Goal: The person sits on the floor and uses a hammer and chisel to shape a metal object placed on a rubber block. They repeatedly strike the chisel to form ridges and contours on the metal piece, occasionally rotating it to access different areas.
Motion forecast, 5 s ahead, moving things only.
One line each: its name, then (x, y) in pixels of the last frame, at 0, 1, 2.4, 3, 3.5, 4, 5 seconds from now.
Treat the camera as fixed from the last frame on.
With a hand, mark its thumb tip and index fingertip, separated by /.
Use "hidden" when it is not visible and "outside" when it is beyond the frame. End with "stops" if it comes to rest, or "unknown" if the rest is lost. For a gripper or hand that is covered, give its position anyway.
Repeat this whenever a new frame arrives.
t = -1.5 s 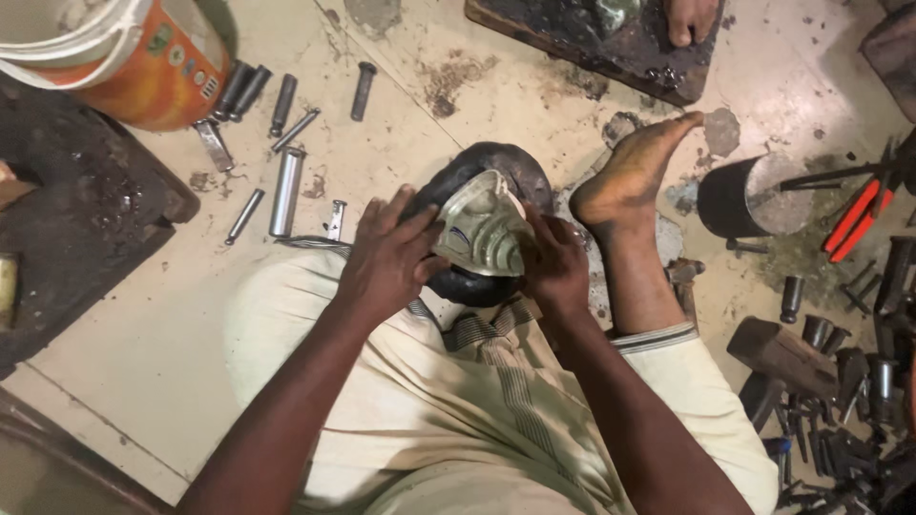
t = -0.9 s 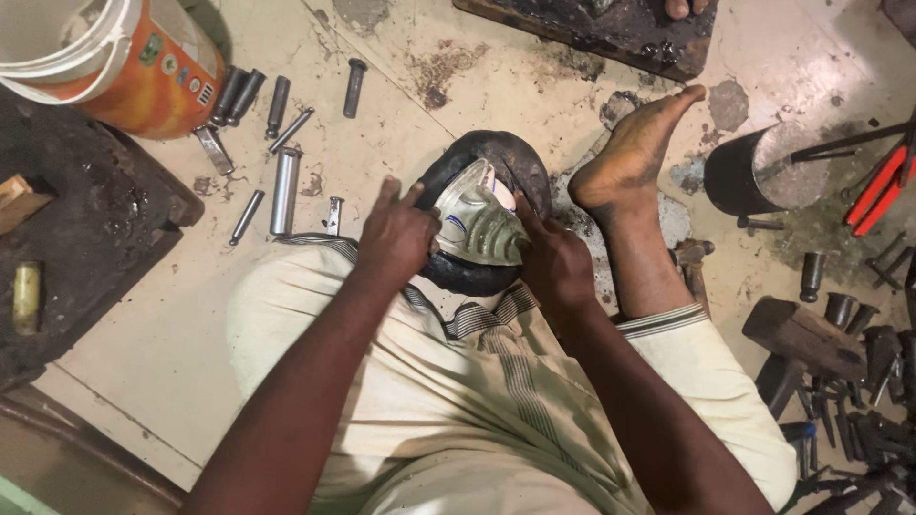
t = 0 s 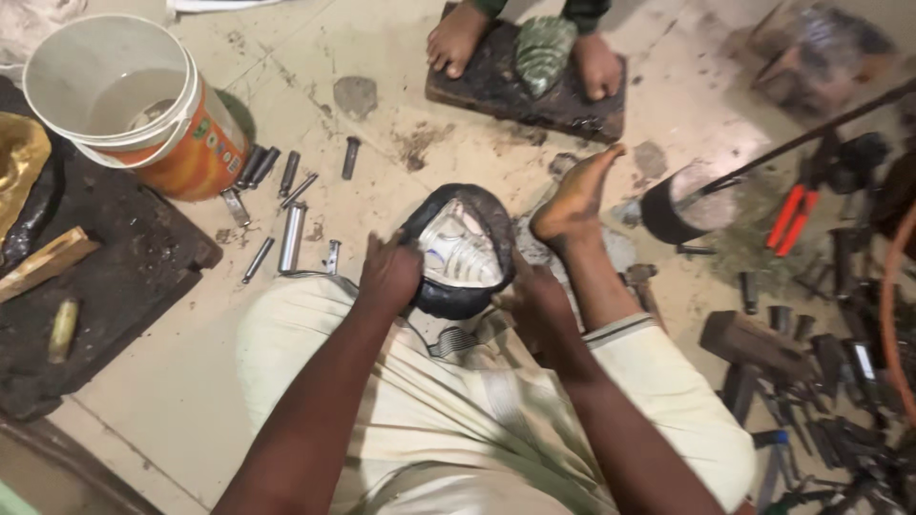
embossed silver metal piece: (459, 246) (475, 238) (468, 224) stops
long dark-handled chasing hammer: hidden (697, 364) (581, 379) (642, 362) (558, 263) (503, 223) (497, 229)
slim steel chisel: (258, 259) (258, 259) (258, 259) (279, 211) (423, 194) (441, 202) (443, 207)
left hand: (419, 257)/(418, 255) (455, 284)/(456, 265) (411, 272)/(411, 243) (281, 231)/(282, 227) (432, 202)/(430, 195) (443, 214)/(441, 205) (451, 210)/(446, 205)
right hand: (500, 306)/(512, 252) (665, 352)/(666, 332) (576, 412)/(575, 389) (635, 377)/(638, 349) (547, 328)/(557, 293) (516, 291)/(521, 242) (507, 304)/(512, 257)

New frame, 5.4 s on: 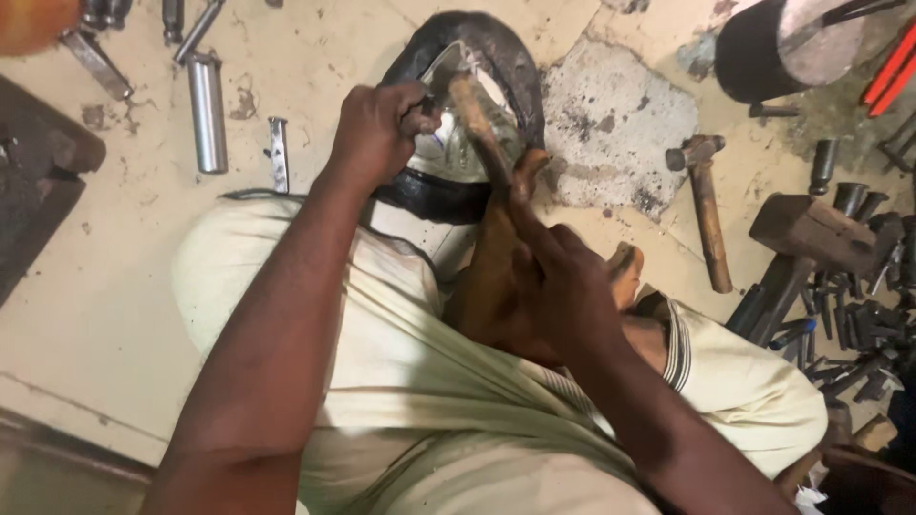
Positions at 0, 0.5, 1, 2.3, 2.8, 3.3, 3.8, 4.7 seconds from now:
long dark-handled chasing hammer: (495, 154) (556, 127) (501, 173) (487, 173) (505, 162) (553, 140) (511, 175) (520, 251)
slim steel chisel: (426, 112) (432, 103) (432, 119) (428, 124) (430, 116) (438, 106) (437, 126) (382, 71)
left hand: (433, 110)/(429, 108) (427, 116)/(429, 93) (428, 122)/(435, 100) (436, 120)/(431, 115) (430, 123)/(433, 110) (433, 125)/(436, 115) (438, 124)/(438, 118) (397, 81)/(406, 82)
right hand: (524, 248)/(533, 187) (550, 244)/(580, 176) (530, 264)/(532, 209) (525, 248)/(533, 197) (539, 253)/(543, 215) (530, 254)/(541, 202) (524, 261)/(529, 211) (534, 311)/(531, 264)

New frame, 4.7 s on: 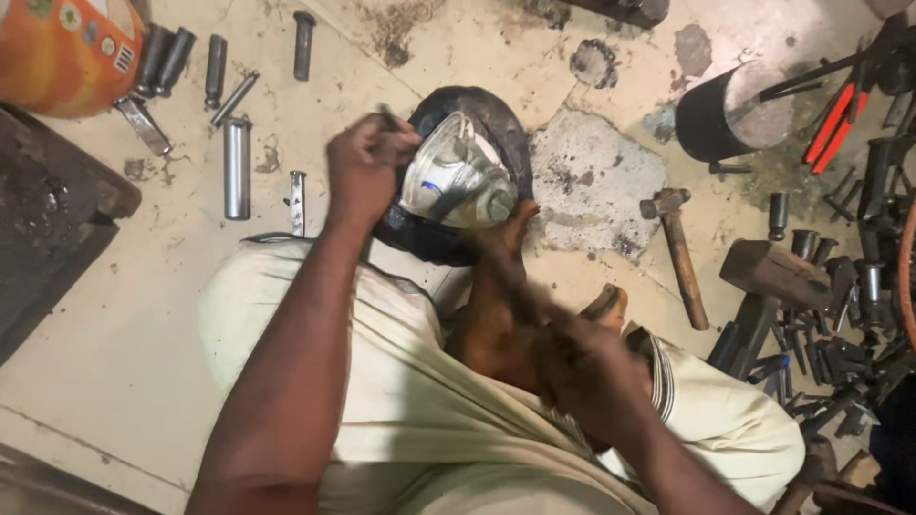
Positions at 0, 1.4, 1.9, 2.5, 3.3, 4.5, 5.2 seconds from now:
embossed silver metal piece: (458, 176) (780, 498) outside outside outside (546, 124) (430, 165)
long dark-handled chasing hammer: (512, 275) (407, 380) (407, 380) (407, 380) (407, 380) (434, 257) (118, 198)
slim steel chisel: (386, 126) (342, 174) stops
left hand: (397, 134)/(405, 135) (655, 419)/(656, 331) (740, 451)/(711, 329) (798, 508)/(785, 363) outside/(741, 323) (429, 257)/(425, 199) (198, 175)/(165, 160)
right hand: (527, 333)/(522, 291) (608, 369)/(619, 341) (593, 406)/(645, 355) (672, 423)/(697, 365) (775, 412)/(801, 373) (582, 123)/(597, 65) (481, 162)/(469, 116)

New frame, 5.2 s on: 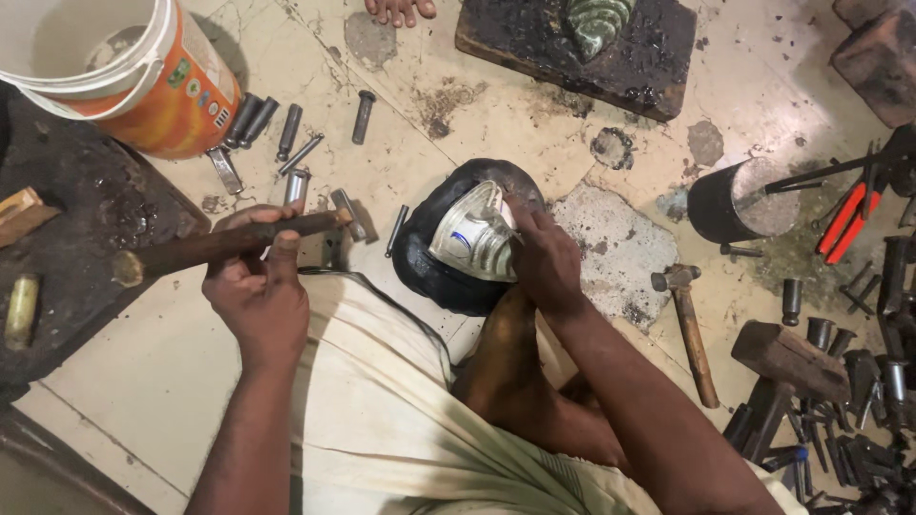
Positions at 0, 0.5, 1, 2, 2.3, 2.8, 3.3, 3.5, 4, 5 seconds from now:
long dark-handled chasing hammer: (240, 240) (330, 297) (607, 382) (633, 296) (567, 240) (557, 204) (519, 244) (544, 231) (565, 196) (526, 250)
slim steel chisel: (396, 230) (396, 230) (396, 230) (432, 202) (462, 213) (474, 216) (473, 220) (483, 221) (483, 215) (487, 224)
left hand: (298, 227)/(279, 215) (373, 283)/(376, 265) (412, 273)/(406, 267) (432, 195)/(431, 182) (471, 221)/(471, 203) (479, 222)/(478, 204) (479, 221)/(480, 216) (478, 227)/(482, 216) (479, 228)/(485, 221) (493, 230)/(487, 216)
right hand: (516, 232)/(510, 194) (524, 277)/(525, 250) (613, 382)/(601, 349) (622, 357)/(643, 307) (578, 321)/(591, 266) (565, 298)/(567, 243) (547, 311)/(547, 261) (568, 304)/(574, 260) (570, 296)/(572, 265) (575, 312)/(577, 299)

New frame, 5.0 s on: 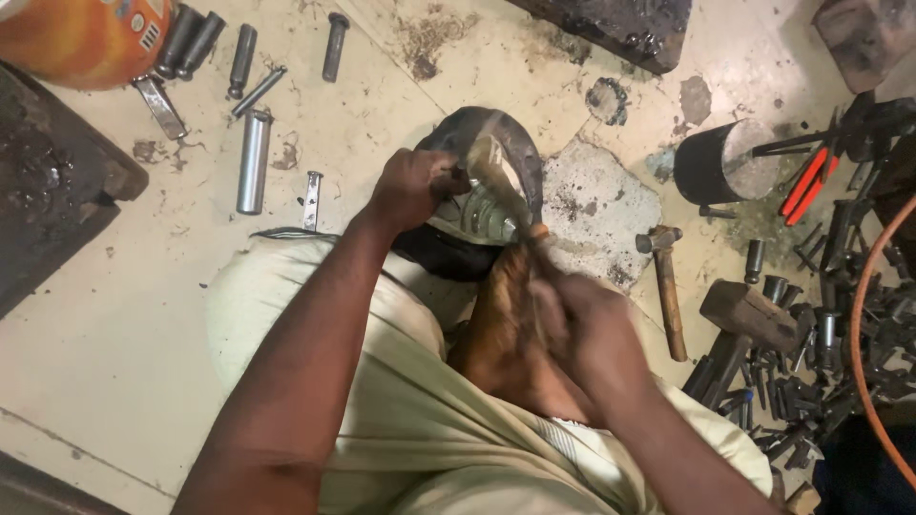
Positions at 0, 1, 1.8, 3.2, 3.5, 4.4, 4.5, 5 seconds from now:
long dark-handled chasing hammer: (518, 215) (547, 205) (552, 204) (531, 221) (539, 219) (574, 185) (537, 230) (574, 180)
left hand: (463, 181)/(456, 164) (458, 174)/(462, 152) (450, 175)/(452, 153) (459, 183)/(461, 170) (459, 185)/(464, 173) (461, 191)/(459, 178) (463, 192)/(459, 180) (458, 195)/(467, 195)
right hand: (561, 283)/(564, 270) (558, 292)/(563, 242) (552, 307)/(567, 263) (561, 311)/(564, 258) (562, 307)/(568, 254) (573, 304)/(572, 271) (574, 309)/(572, 284) (570, 309)/(581, 269)

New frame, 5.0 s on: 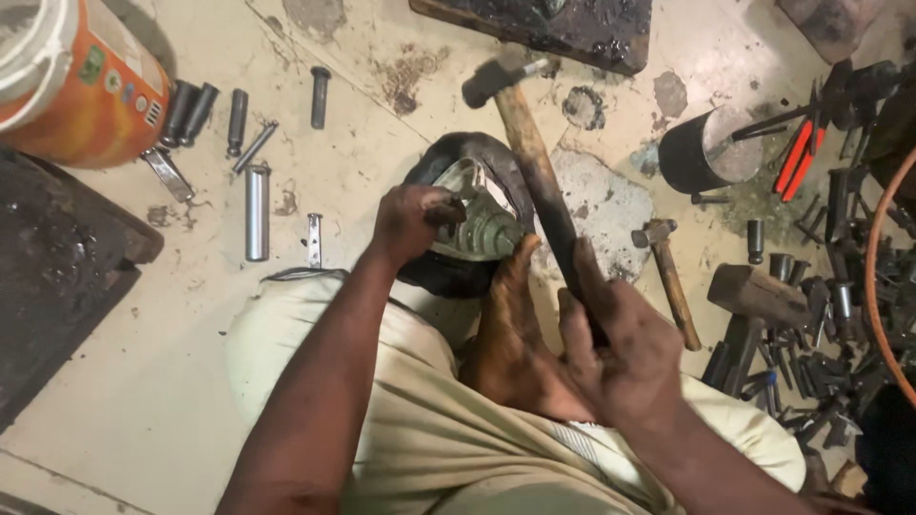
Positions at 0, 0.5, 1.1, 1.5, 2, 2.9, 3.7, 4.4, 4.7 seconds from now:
long dark-handled chasing hammer: (544, 186) (535, 222) (536, 221) (498, 250) (577, 270) (542, 232) (536, 227) (508, 264) (513, 274)
slim steel chisel: (451, 209) (451, 206) (445, 205) (436, 204) (412, 199) (431, 218) (431, 215) (432, 224) (433, 229)
left hand: (447, 215)/(456, 213) (438, 211)/(450, 205) (434, 208)/(447, 206) (420, 206)/(443, 200) (423, 208)/(422, 198) (432, 225)/(433, 223) stops
right hand: (559, 308)/(563, 268) (551, 313)/(547, 270) (542, 308)/(550, 287) (534, 327)/(531, 284) (566, 339)/(580, 310) (540, 324)/(552, 277) (537, 317)/(546, 263) (535, 334)/(533, 275) (536, 332)/(538, 283)

